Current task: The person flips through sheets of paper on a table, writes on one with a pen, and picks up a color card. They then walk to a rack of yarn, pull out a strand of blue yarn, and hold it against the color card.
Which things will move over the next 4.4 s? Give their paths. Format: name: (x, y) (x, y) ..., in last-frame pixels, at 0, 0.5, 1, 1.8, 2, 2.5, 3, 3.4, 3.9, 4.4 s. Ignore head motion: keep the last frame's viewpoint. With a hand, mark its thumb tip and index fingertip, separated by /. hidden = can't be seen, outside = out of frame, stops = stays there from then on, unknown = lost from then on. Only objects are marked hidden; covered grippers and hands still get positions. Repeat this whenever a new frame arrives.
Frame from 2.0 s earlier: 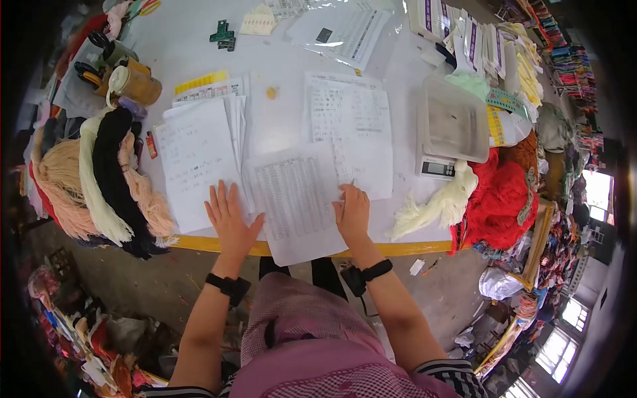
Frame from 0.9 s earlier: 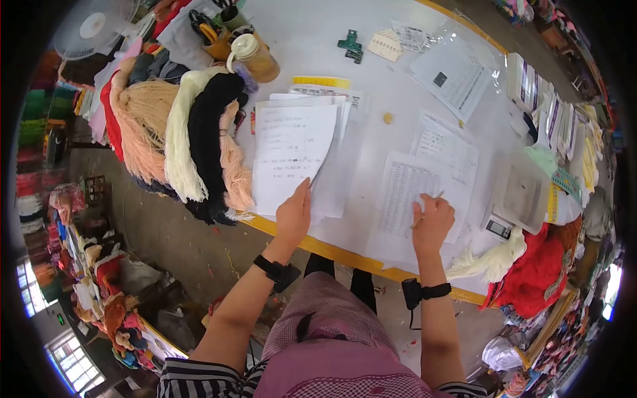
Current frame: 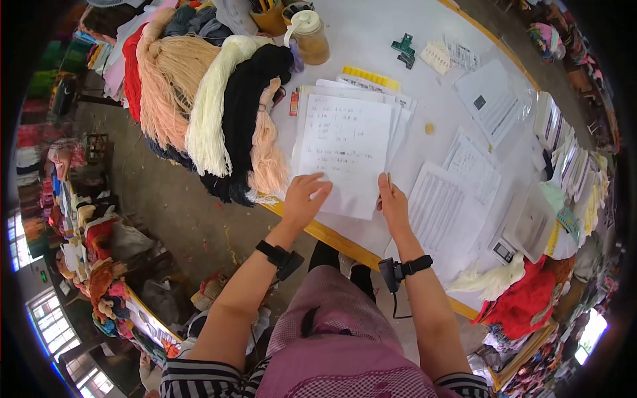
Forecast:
pen: (389, 181) (403, 184) (415, 187) (444, 207) (472, 197) (497, 182) (486, 226) (476, 255) (471, 241) hidden
sheet with sparse handwritten notes: (344, 154) (394, 161) (363, 163) (397, 181) (437, 158) (473, 138) (519, 218) (458, 233) (465, 235) (460, 212)
printed table sheet: hidden (333, 140) (344, 102) (355, 169) (392, 150) (428, 120) (448, 120) stops
printed table sheet with yellow tab: hidden hidden hidden (326, 141) (335, 146) (324, 162) (443, 221) (431, 228) (421, 252) (421, 252)
sheaf of printed text and table pages: hidden hidden hidden hidden hidden (360, 145) (360, 145) (360, 145) (360, 145) (348, 138)
left hand: (328, 190)/(326, 182) (312, 174)/(300, 165) (317, 166)/(312, 162) (308, 159)/(295, 146) (298, 157)/(290, 152) (293, 175)/(290, 168) (398, 223)/(400, 212) (409, 228)/(407, 209) (360, 189)/(355, 172) (317, 167)/(299, 147)
right hand: (378, 179)/(378, 196) (423, 200)/(424, 201) (401, 196)/(405, 195) (426, 212)/(429, 212) (452, 199)/(454, 199) (483, 178)/(482, 186) (501, 242)/(492, 235) (465, 254)/(462, 260) (460, 244)/(463, 244) (418, 159)/(424, 144)

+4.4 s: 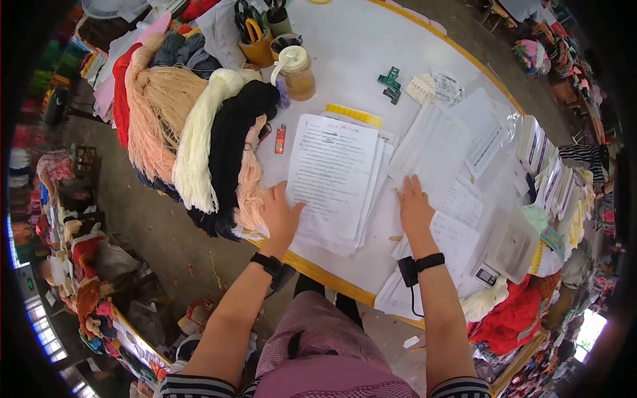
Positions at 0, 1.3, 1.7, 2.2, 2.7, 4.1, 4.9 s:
pen: hidden (351, 205) (391, 210) (354, 218) (379, 218) (385, 221) (380, 225)
sheaf of printed text and table pages: (331, 179) (370, 192) (389, 187) (372, 198) (384, 200) (393, 194) (389, 196)
left hand: (302, 205)/(284, 185) (331, 204)/(330, 195) (311, 201)/(301, 194) (339, 209)/(339, 216) (317, 203)/(316, 199) (306, 192)/(305, 193) (302, 204)/(303, 200)
right hand: (400, 196)/(406, 181) (348, 209)/(354, 206) (388, 210)/(405, 186) (346, 220)/(355, 220) (380, 215)/(385, 204) (384, 221)/(385, 206) (378, 226)/(377, 215)

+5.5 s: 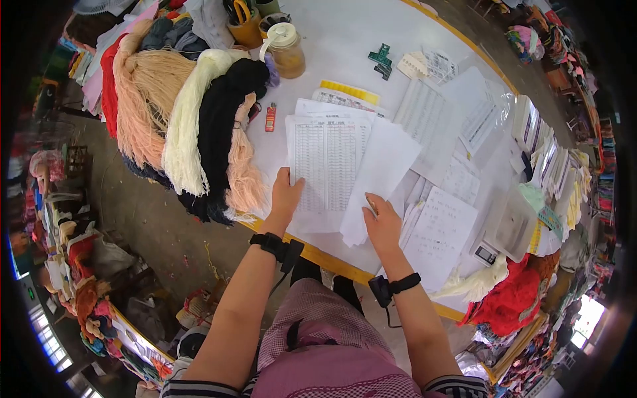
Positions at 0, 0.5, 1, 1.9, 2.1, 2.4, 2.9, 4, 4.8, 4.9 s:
sheaf of printed text and table pages: (382, 174) (383, 177) (378, 184) (379, 184) (382, 184) (376, 180) (366, 180) (384, 182) (380, 178) (379, 176)
left hand: (301, 179)/(296, 173) (301, 180)/(294, 172) (302, 182)/(294, 173) (300, 182)/(296, 174) (301, 181)/(299, 176) (294, 177)/(287, 173) (342, 205)/(346, 199) (295, 192)/(293, 189) (290, 189)/(283, 178) (289, 188)/(283, 180)
right hand: (368, 209)/(370, 195) (362, 217)/(366, 200) (361, 223)/(365, 206) (361, 221)/(363, 206) (366, 221)/(366, 205) (369, 217)/(368, 200) (361, 210)/(364, 209) (377, 209)/(381, 200) (378, 201)/(385, 184) (376, 200)/(384, 178)

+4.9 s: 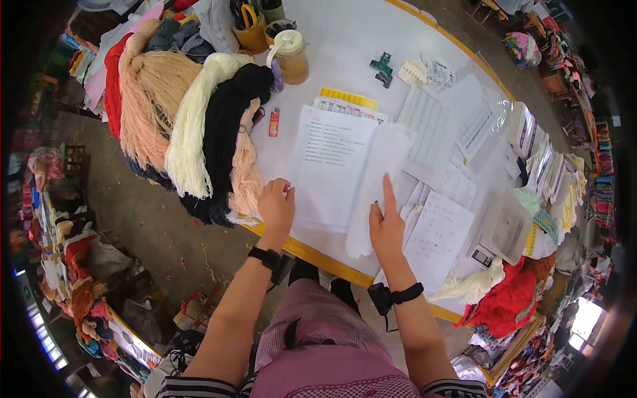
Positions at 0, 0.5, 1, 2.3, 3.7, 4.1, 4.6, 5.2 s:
pen: (378, 208) (359, 198) (385, 209) (376, 209) (351, 198) (359, 202) (390, 194) (380, 178)
sheaf of printed text and table pages: (380, 181) (373, 180) (378, 184) (374, 180) (365, 172) (367, 173) (351, 182) (337, 174)
left hand: (291, 192)/(286, 184) (338, 202)/(334, 201) (300, 180)/(298, 177) (331, 185)/(335, 192) (339, 188)/(341, 179) (352, 187)/(353, 179) (318, 158)/(292, 150) (324, 159)/(307, 154)
right hand: (377, 204)/(385, 183) (351, 197)/(356, 192) (377, 203)/(382, 204) (368, 205)/(372, 202) (344, 201)/(350, 198) (352, 206)/(356, 198) (383, 199)/(395, 192) (375, 188)/(379, 183)

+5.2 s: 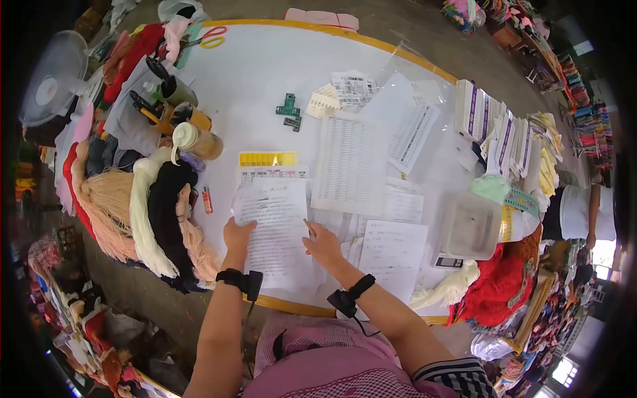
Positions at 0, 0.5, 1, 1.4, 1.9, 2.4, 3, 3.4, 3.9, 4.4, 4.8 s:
pen: (309, 227) (379, 184) (394, 213) (405, 235) (416, 260) (415, 262) (426, 277) (423, 281) (417, 271) (414, 268) (409, 265)
sheet with sparse handwritten notes: (391, 259) (391, 259) (391, 259) (391, 259) (383, 265) (383, 268) (393, 275) (391, 277) (384, 274) (381, 273) (377, 272)
printed table sheet: (350, 163) (351, 161) (440, 178) (480, 213) stops
sheaf of printed text and table pages: (272, 231) (258, 210) stops
left hand: (255, 222)/(243, 219) (248, 209)/(239, 193) (309, 235)/(316, 222) (339, 234)/(345, 223) (352, 210)/(352, 195) (340, 250)/(334, 247) (345, 243)/(342, 235) (351, 254)/(348, 251) (344, 253)/(336, 247) (350, 247)/(344, 245) (339, 243)/(332, 248)
right hand: (304, 238)/(310, 231) (367, 198)/(385, 187) (466, 216)/(465, 218) (487, 255)/(491, 251) (402, 265)/(415, 264) (405, 266)/(414, 272) (415, 280)/(420, 286) (412, 284)/(416, 288) (406, 277)/(412, 280) (403, 275)/(409, 276) (399, 273)/(407, 275)

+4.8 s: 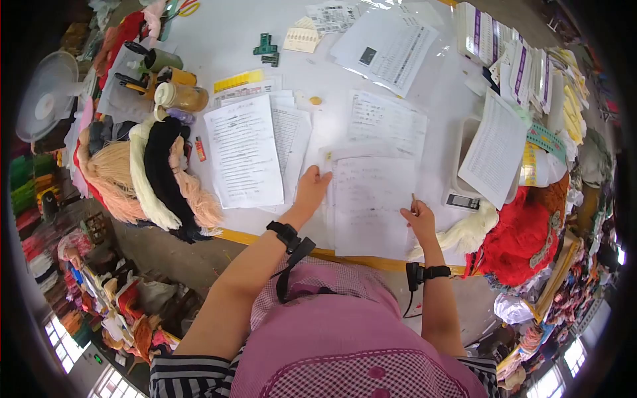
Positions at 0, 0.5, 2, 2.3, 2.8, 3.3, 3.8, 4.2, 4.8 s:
pen: (414, 202) (409, 201) (438, 199) (425, 188) (418, 185) (434, 200) (445, 218) (393, 193) hidden
sheet with sparse handwritten notes: (373, 207) (368, 206) (345, 212) (349, 210) (351, 214) (347, 212) (337, 210) (340, 209) (336, 201)
printed table sheet with yellow tab: (332, 189) (323, 187) (330, 161) (347, 162) (348, 167) (341, 165) (329, 163) (315, 162) (301, 185)
densely handwritten sheet: (388, 124) (388, 124) (415, 171) (394, 158) (387, 147) (410, 168) (413, 196) (422, 178) (422, 178)
left hand: (329, 175)/(322, 181) (313, 171)/(314, 172) (304, 178)/(297, 185) (315, 177)/(310, 179) (325, 191)/(324, 182) (319, 192)/(319, 184) (309, 190)/(308, 183) (308, 186)/(310, 176) (276, 171)/(253, 151)
right hand: (402, 210)/(412, 213) (399, 210)/(408, 214) (428, 202)/(434, 205) (415, 192)/(422, 195) (410, 193)/(416, 191) (426, 206)/(433, 198) (434, 219)/(446, 215) (377, 202)/(387, 188) (373, 193)/(377, 190)

